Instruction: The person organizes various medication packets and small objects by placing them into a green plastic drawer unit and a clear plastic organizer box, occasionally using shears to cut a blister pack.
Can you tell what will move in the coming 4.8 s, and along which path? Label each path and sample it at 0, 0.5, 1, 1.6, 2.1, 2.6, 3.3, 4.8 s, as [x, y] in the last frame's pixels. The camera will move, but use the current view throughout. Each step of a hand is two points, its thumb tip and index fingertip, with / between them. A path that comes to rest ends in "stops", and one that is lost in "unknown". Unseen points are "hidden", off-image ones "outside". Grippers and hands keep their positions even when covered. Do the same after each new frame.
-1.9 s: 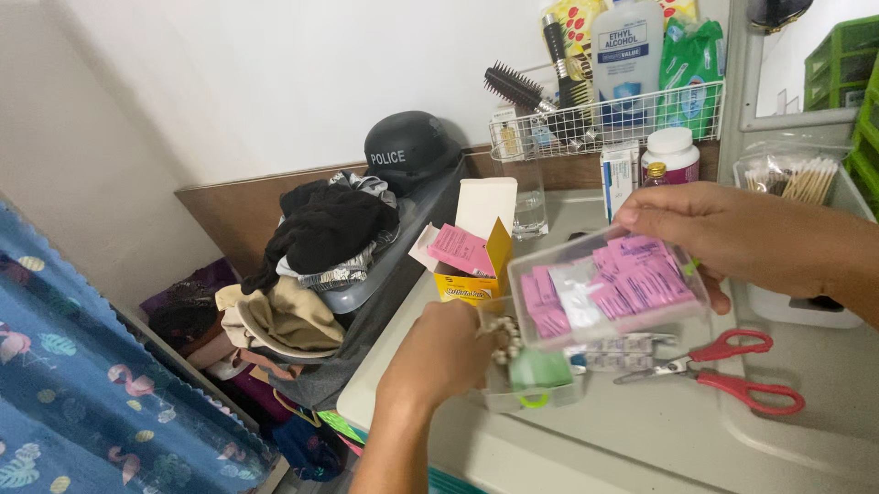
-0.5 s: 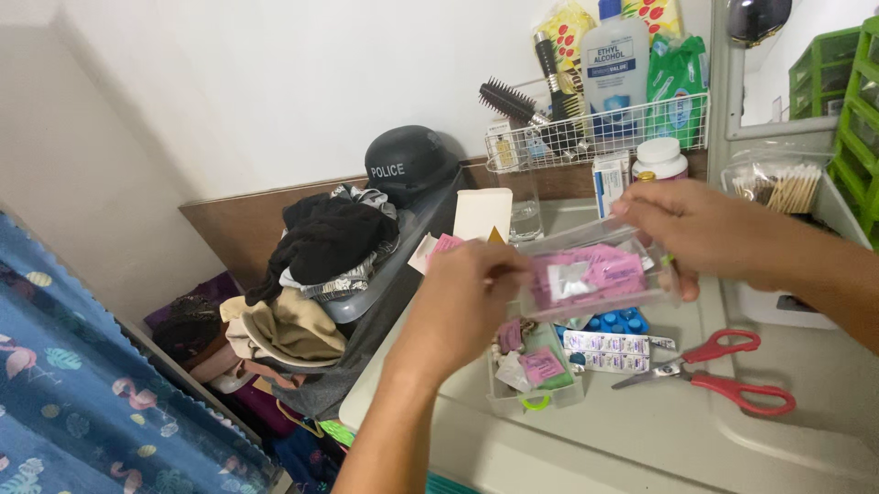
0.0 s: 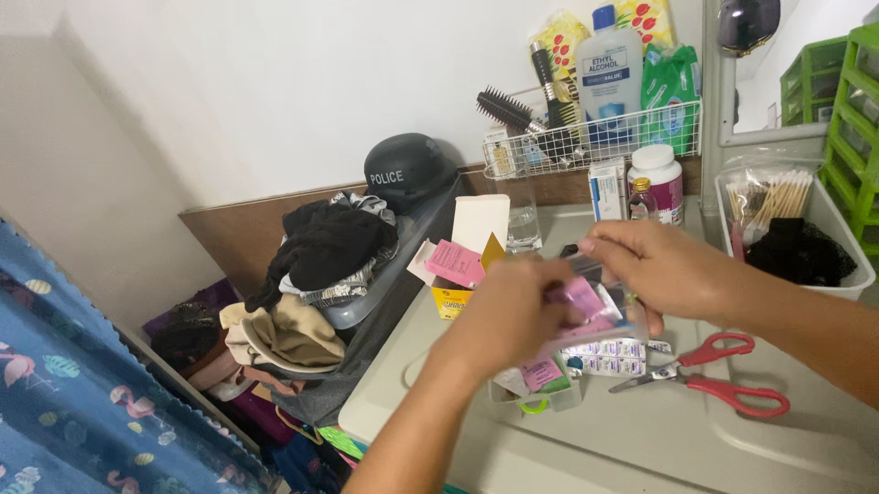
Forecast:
clear plastic drawer with green handle: [588, 299] [599, 241] [589, 295] [565, 302] [492, 297] [447, 307] [459, 297] [567, 291]
bunch of pink medicine packets: [577, 305] [502, 308] [537, 369] [537, 369] [528, 370] [527, 366] [523, 359] [526, 369]
left hand: [567, 311]/[575, 289] [503, 305]/[503, 300] [564, 314]/[558, 275] [527, 292]/[532, 287] [493, 338]/[497, 329] [515, 342]/[518, 321] [504, 336]/[509, 322] [472, 361]/[459, 351]
right hand: [582, 246]/[588, 265] [643, 188]/[638, 198] [581, 241]/[585, 255] [576, 241]/[583, 245] [528, 236]/[544, 232] [513, 262]/[517, 244] [541, 239]/[551, 222] [650, 239]/[654, 236]

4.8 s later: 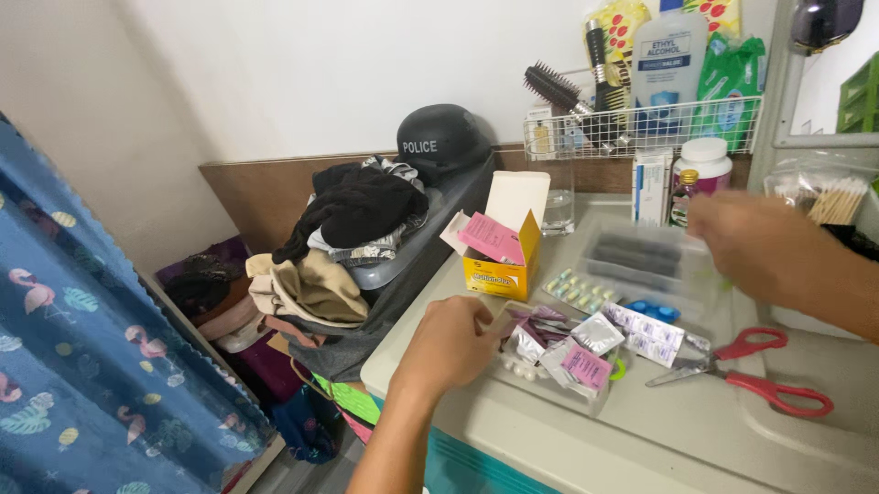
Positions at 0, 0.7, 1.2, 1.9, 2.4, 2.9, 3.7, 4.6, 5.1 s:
clear plastic drawer with green handle: [648, 263] [571, 288] stops
clear plastic drawer with green handle: [556, 354] [526, 354] stops
bunch of pink medicine packets: [560, 346] [537, 352] [540, 351] [538, 358] [540, 347] [541, 343] [538, 349] [552, 347] [532, 325]
pink and silver medicine packet: hidden hidden hidden hidden hidden hidden hidden [575, 345] [545, 362]
left hand: [503, 332]/[488, 321] [524, 317]/[531, 315] [530, 324]/[525, 307] [520, 325]/[520, 318] [513, 330]/[503, 328] [514, 327]/[505, 313] [497, 333]/[515, 317] [505, 320]/[504, 323] [520, 342]/[530, 354]
right hand: [699, 235]/[702, 233] [591, 306]/[580, 284] [592, 304]/[591, 300] [543, 336]/[534, 311] [591, 349]/[581, 335] [559, 322]/[551, 308] [588, 345]/[567, 339] [582, 363]/[583, 335] [574, 360]/[572, 358]

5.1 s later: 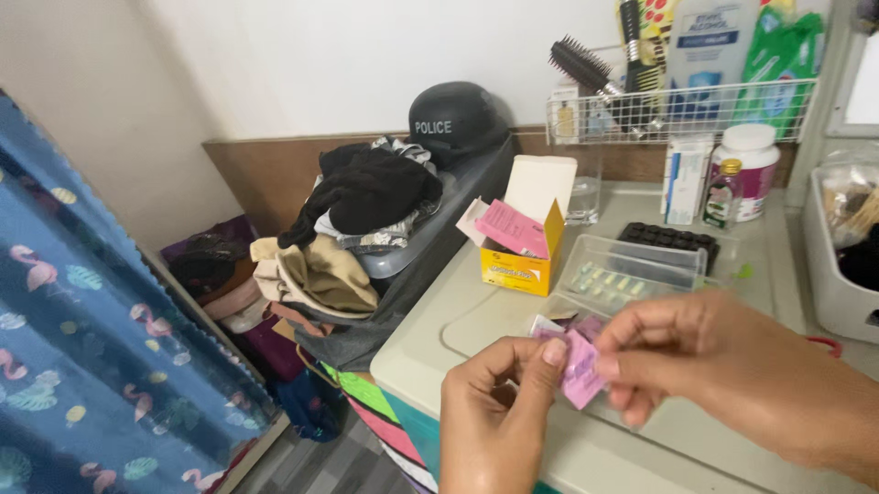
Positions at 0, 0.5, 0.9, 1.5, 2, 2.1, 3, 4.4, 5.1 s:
pink and silver medicine packet: [581, 369] [586, 372] [590, 368] [599, 372] [601, 377] [603, 380] [584, 372] [610, 352] [606, 388]
left hand: [557, 346]/[565, 359] [560, 331]/[576, 363] [564, 328]/[579, 364] [562, 325]/[582, 368] [561, 329]/[583, 375] [561, 330]/[584, 379] [575, 330]/[581, 321] [571, 355]/[577, 355] [583, 370]/[577, 342]
right hand: [613, 368]/[609, 365] [626, 378]/[618, 371] [634, 376]/[625, 368] [646, 375]/[640, 366] [645, 380]/[643, 366] [646, 383]/[643, 369] [635, 386]/[630, 363] [634, 364]/[642, 344] [614, 374]/[618, 374]

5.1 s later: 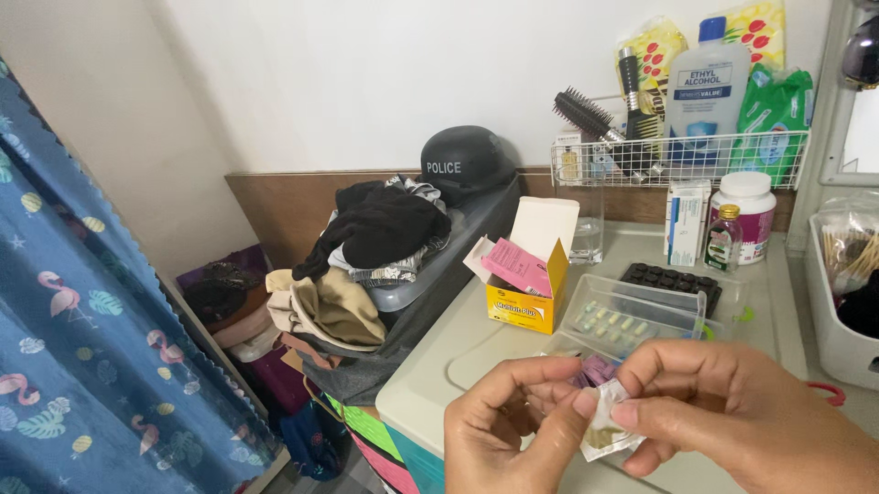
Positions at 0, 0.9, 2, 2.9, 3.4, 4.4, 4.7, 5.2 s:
pink and silver medicine packet: [607, 420] [608, 406] [663, 317] [638, 394] [632, 385] [632, 389] [632, 389] [634, 397]
left hand: [584, 401]/[578, 373] [569, 376]/[573, 359] [587, 344]/[598, 336] [602, 332]/[617, 307] [596, 337]/[601, 329] [581, 337]/[599, 326] stops
right hand: [615, 406]/[620, 406] [627, 393]/[631, 396] [678, 310]/[669, 309] [639, 363]/[635, 368] [627, 358]/[623, 366] [633, 362]/[628, 370] [631, 361]/[627, 369] [630, 377]/[632, 380]

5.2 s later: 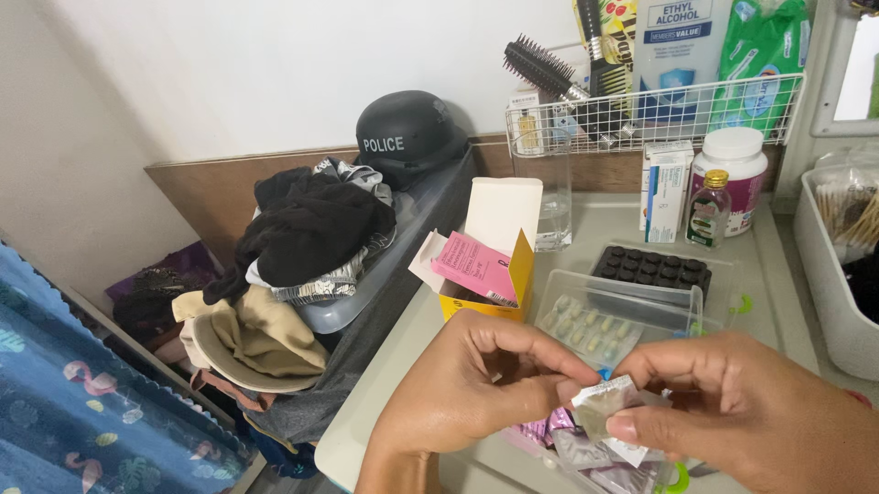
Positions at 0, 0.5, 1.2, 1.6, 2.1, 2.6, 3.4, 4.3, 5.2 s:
clear plastic drawer with green handle: [591, 446] [591, 446] [591, 446] [591, 446] [591, 446] [591, 446] [591, 446] [591, 446] [579, 431]
bunch of pink medicine packets: [563, 438] [563, 438] [563, 438] [563, 438] [563, 438] [563, 438] [563, 438] [563, 438] [572, 420]
pink and silver medicine packet: [629, 446] [631, 448] [655, 381] [667, 346] [671, 350] [644, 373] [648, 419] [663, 427] hidden
silver foil medicine packet: [606, 408] [607, 410] [625, 353] [636, 358] [635, 361] [644, 344] [679, 372] [692, 375] hidden
silver foil medicine packet: hidden hidden hidden [634, 445] [637, 444] [588, 438] [620, 383] [621, 401] hidden
left hand: [562, 393]/[585, 376] [561, 396]/[585, 378] [563, 401]/[575, 375] [564, 442]/[592, 408] [618, 466]/[622, 449] [621, 459]/[643, 437] [564, 407]/[585, 399] [579, 392]/[588, 395] [526, 342]/[510, 345]
right hand: [622, 423]/[623, 420] [618, 428]/[615, 420] [643, 384]/[659, 366] [647, 374]/[644, 336] [655, 376]/[643, 353] [660, 369]/[625, 319] [641, 385]/[645, 391] [644, 399]/[653, 405] [649, 412]/[624, 390]

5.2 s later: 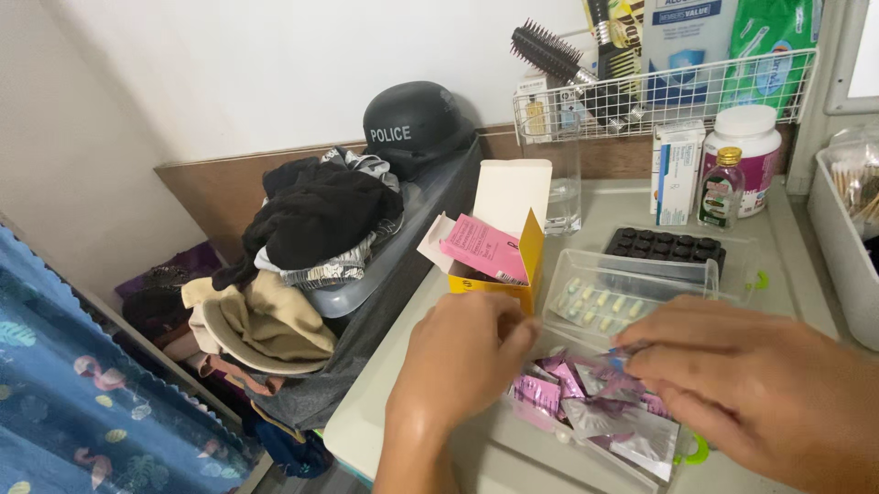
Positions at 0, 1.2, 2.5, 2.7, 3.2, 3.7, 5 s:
clear plastic drawer with green handle: [591, 409] outside outside outside outside outside outside
bunch of pink medicine packets: [584, 395] outside outside outside outside outside outside
left hand: [537, 325]/[521, 329] [747, 328]/[729, 332] outside outside outside outside outside
right hand: [660, 394]/[634, 372] outside outside outside outside outside outside

